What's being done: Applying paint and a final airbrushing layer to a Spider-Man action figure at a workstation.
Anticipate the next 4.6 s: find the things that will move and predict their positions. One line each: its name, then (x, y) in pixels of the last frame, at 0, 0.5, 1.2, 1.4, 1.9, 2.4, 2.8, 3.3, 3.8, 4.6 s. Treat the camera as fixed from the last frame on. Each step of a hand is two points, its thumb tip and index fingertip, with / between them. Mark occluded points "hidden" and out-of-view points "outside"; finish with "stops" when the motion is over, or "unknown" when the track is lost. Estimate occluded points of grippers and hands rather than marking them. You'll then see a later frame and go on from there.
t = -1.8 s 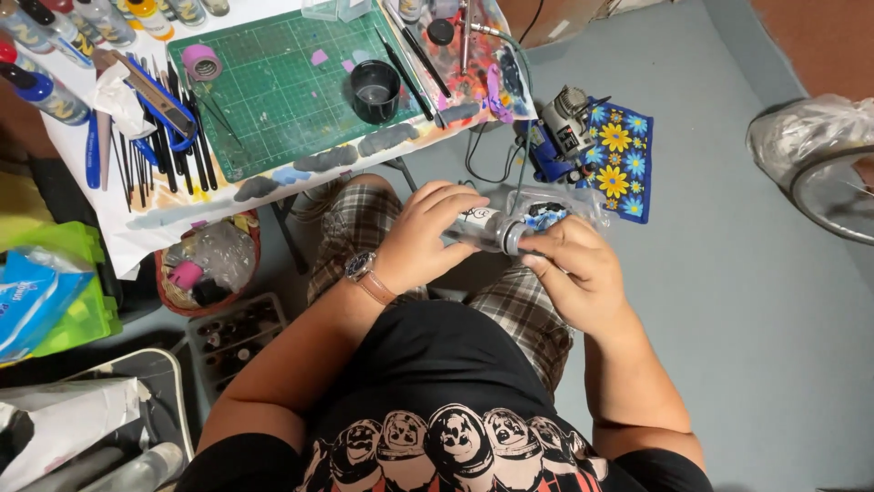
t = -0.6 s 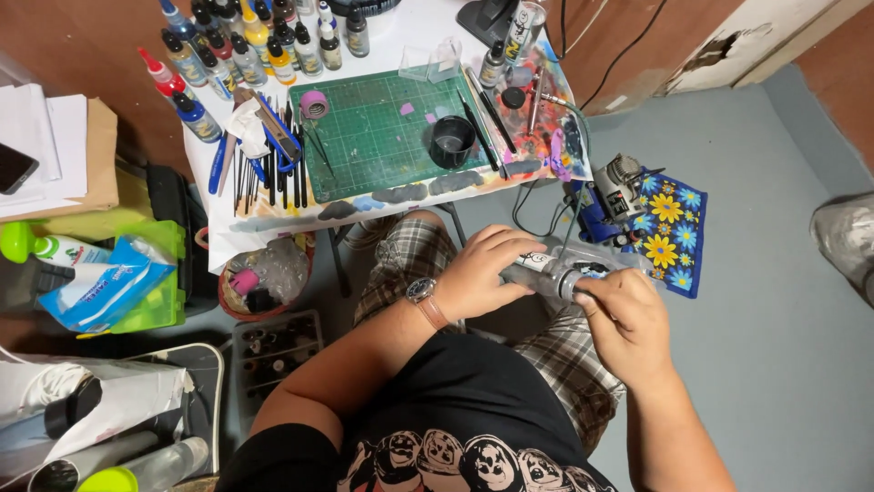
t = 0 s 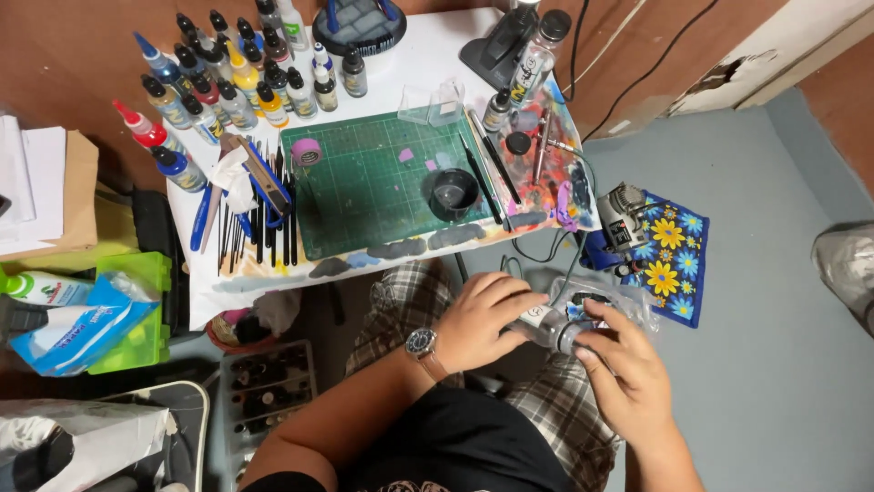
clear plastic bottle with label: (550, 327) (543, 310) (579, 302) (585, 303) (590, 301) (600, 306) (580, 305) (542, 311) stops
small black cup: (453, 194) (453, 194) (462, 188) (465, 188) (460, 89) (440, 38) (444, 53) stops
dark teal paintbrush: hidden hidden (632, 330) (632, 331) (634, 332) (637, 339) (628, 330) (596, 327) (581, 328) (579, 326)
left hand: (530, 327)/(544, 299) (537, 333)/(545, 284) (485, 225)/(464, 166) (478, 213)/(461, 157) (477, 117)/(458, 51) (448, 57)/(436, 7) (497, 108)/(492, 82) (528, 330)/(533, 285) (515, 329)/(521, 285) (517, 331)/(523, 287)
right hand: (582, 352)/(574, 340) (575, 337)/(567, 330) (608, 334)/(616, 325) (611, 333)/(620, 327) (615, 332)/(624, 323) (618, 338)/(623, 330) (612, 328)/(619, 324) (597, 331)/(577, 318) (585, 335)/(589, 326) (588, 324)/(592, 324)

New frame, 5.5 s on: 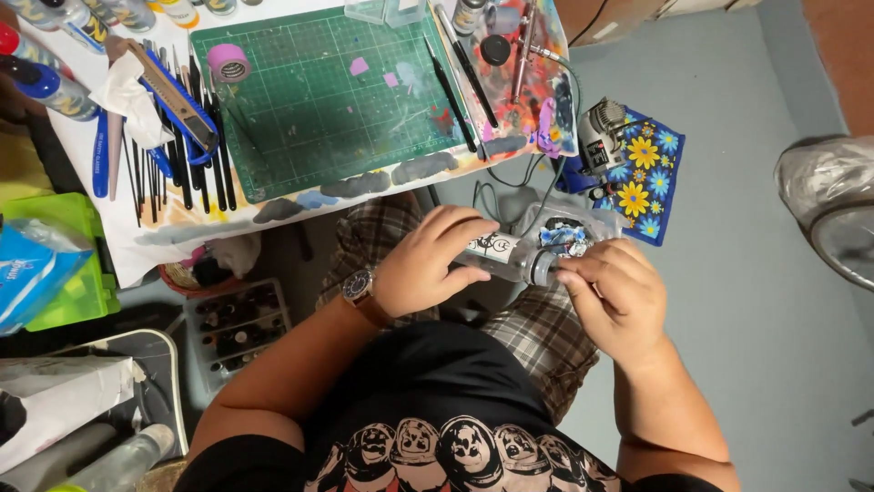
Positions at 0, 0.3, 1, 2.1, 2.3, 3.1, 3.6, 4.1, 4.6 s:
clear plastic bottle with label: (508, 257) (508, 257) (499, 247) (430, 114) (393, 68) stops
dark teal paintbrush: (553, 269) (553, 271) (572, 263) (578, 143) (567, 121) (575, 138) (562, 165) (546, 177) (545, 208)
crumpled white tissue: (130, 98) (130, 98) (130, 98) (130, 98) (130, 98) (121, 84) (462, 149) (493, 155) (510, 137)
left hand: (491, 273)/(498, 224) (491, 273)/(499, 226) (489, 264)/(492, 217) (433, 144)/(416, 93) (411, 104)/(371, 52) (132, 119)/(122, 134) (444, 178)/(434, 172) (528, 188)/(519, 177) (517, 170)/(497, 149)
right hand: (560, 268)/(560, 264) (559, 270)/(559, 263) (595, 265)/(592, 261) (649, 177)/(641, 178) (640, 159)/(631, 156) (641, 170)/(634, 173) (636, 199)/(628, 200) (602, 214)/(594, 212) (576, 234)/(575, 229)

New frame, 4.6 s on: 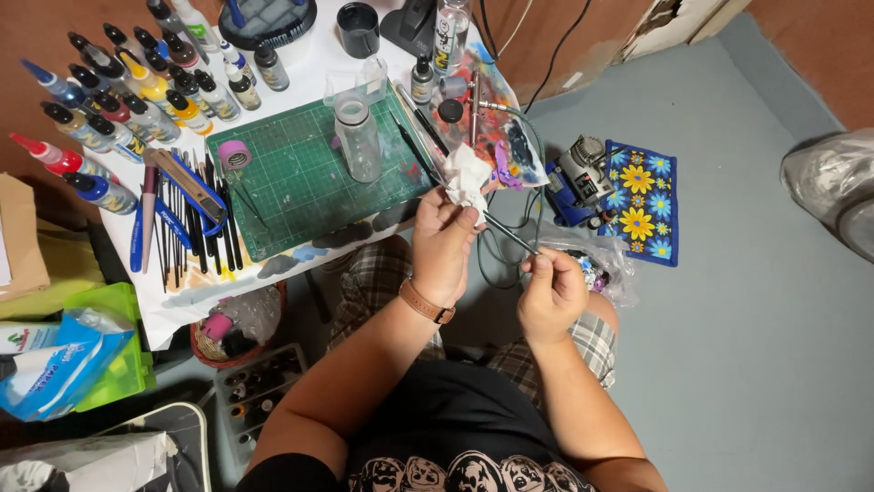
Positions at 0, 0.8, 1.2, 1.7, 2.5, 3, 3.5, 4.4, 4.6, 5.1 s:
dark teal paintbrush: (511, 235) (500, 255) (500, 255) (499, 255) (513, 255) (521, 282) (526, 282) (546, 286) (563, 285) (614, 268)
crumpled white tissue: (466, 179) (508, 220) (512, 219) (492, 202) (504, 205) (519, 236) (525, 241) (529, 248) (540, 240) (528, 222)
left hand: (475, 204)/(457, 190) (487, 215)/(506, 218) (487, 215)/(503, 219) (470, 200)/(487, 194) (492, 212)/(500, 213) (507, 241)/(510, 238) (507, 243)/(509, 242) (509, 254)/(495, 256) (519, 244)/(502, 247) (509, 230)/(500, 230)
right hand: (542, 254)/(541, 250) (508, 268)/(499, 263) (510, 272)/(499, 277) (510, 282)/(510, 278) (527, 281)/(514, 283) (534, 302)/(526, 313) (541, 305)/(525, 309) (558, 297)/(559, 297) (578, 296)/(581, 294) (616, 287)/(612, 288)

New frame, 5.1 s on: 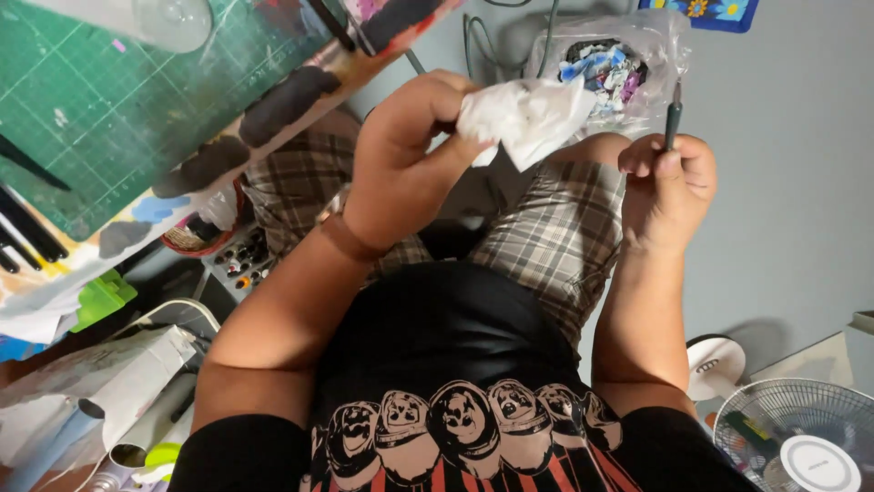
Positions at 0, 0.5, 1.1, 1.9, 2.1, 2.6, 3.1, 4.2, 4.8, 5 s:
dark teal paintbrush: (673, 120) (555, 166) (494, 196) (468, 202) (502, 179) (471, 197) (471, 198) (490, 207) (471, 202) (474, 217)
crumpled white tissue: (526, 118) (490, 126) (445, 175) (417, 189) (386, 157) (409, 167) (413, 172) (424, 184) (448, 191) (445, 207)
left hand: (489, 129)/(469, 136) (474, 144)/(477, 112) (443, 187)/(438, 167) (419, 194)/(404, 190) (383, 162)/(369, 164) (404, 172)/(397, 173) (409, 177)/(401, 179) (416, 191)/(416, 186) (439, 199)/(441, 185) (447, 205)/(452, 189)
right hand: (670, 157)/(664, 152) (583, 182)/(581, 175) (525, 205)/(524, 206) (490, 207)/(495, 199) (522, 190)/(523, 185) (497, 209)/(500, 201) (496, 208)/(498, 202) (512, 223)/(517, 215) (495, 219)/(493, 215) (494, 227)/(481, 239)

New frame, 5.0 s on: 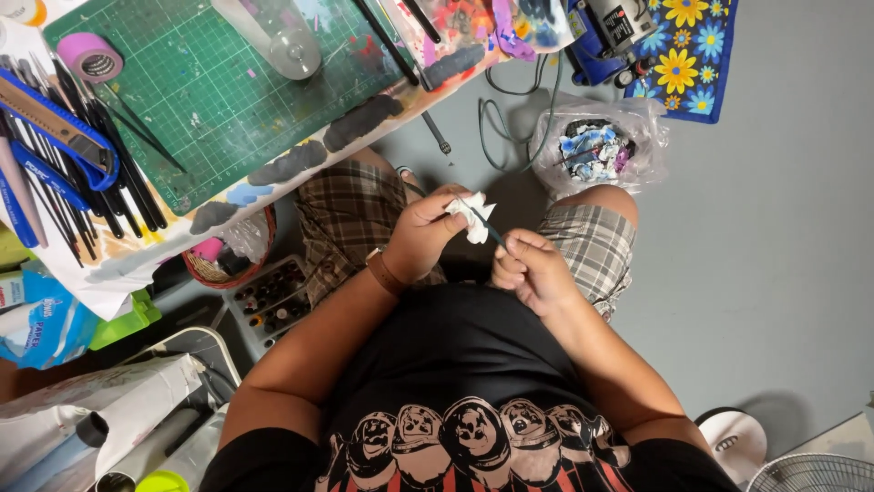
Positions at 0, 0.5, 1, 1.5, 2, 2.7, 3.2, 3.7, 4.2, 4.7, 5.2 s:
dark teal paintbrush: (493, 232) (497, 234) (509, 230) (505, 226) (501, 232) (495, 232) (499, 229) (502, 234) (514, 223) (525, 232) (589, 215)
crumpled white tissue: (471, 216) (471, 221) (474, 214) (439, 196) (456, 213) (449, 210) (434, 204) (445, 215) (417, 186) (514, 187) (566, 151)
left hand: (473, 214)/(478, 201) (471, 212)/(478, 214) (476, 209)/(478, 223) (433, 193)/(438, 191) (453, 207)/(451, 204) (446, 205)/(447, 200) (422, 199)/(424, 194) (439, 219)/(442, 192) (417, 185)/(419, 174) (520, 178)/(513, 176) (527, 188)/(517, 175)
right hand: (511, 241)/(498, 252) (511, 241)/(505, 239) (507, 238)/(518, 232) (521, 239)/(526, 235) (514, 242)/(519, 236) (510, 243)/(515, 235) (521, 244)/(523, 236) (519, 246)/(523, 238) (541, 242)/(541, 235) (541, 247)/(541, 237) (600, 244)/(602, 232)

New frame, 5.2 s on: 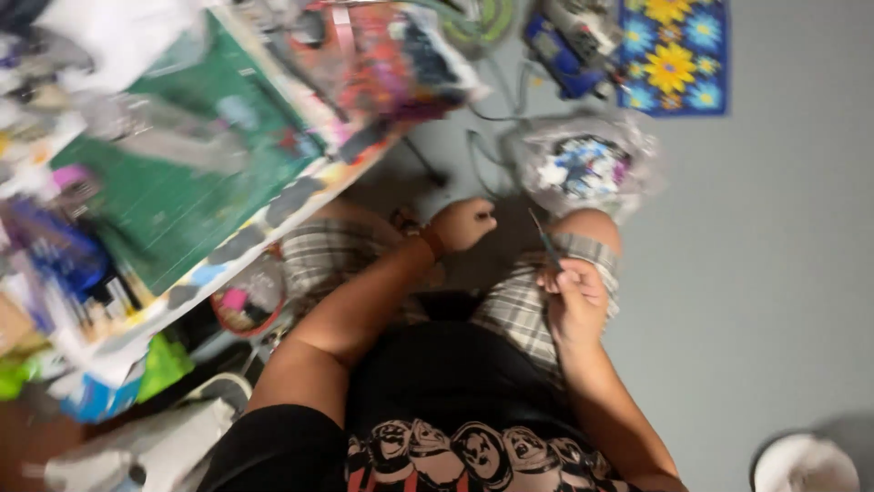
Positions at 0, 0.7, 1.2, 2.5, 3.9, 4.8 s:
clear plastic bottle with label: (171, 137) (171, 133) (77, 37) outside (334, 206) (417, 219)
dark teal paintbrush: (548, 246) (479, 230) (504, 246) (526, 243) (291, 208) hidden
black bottle cap: (316, 25) (316, 25) (316, 25) (316, 25) (296, 210) (416, 197)
left hand: (498, 220)/(491, 208) (156, 175)/(61, 141) (96, 69)/outside outside (306, 261)/(313, 207) (407, 254)/(366, 207)
right hand: (561, 274)/(563, 262) (484, 259)/(486, 249) (515, 259)/(508, 250) (523, 247)/(514, 242) (281, 240)/(222, 212) (398, 226)/(396, 188)

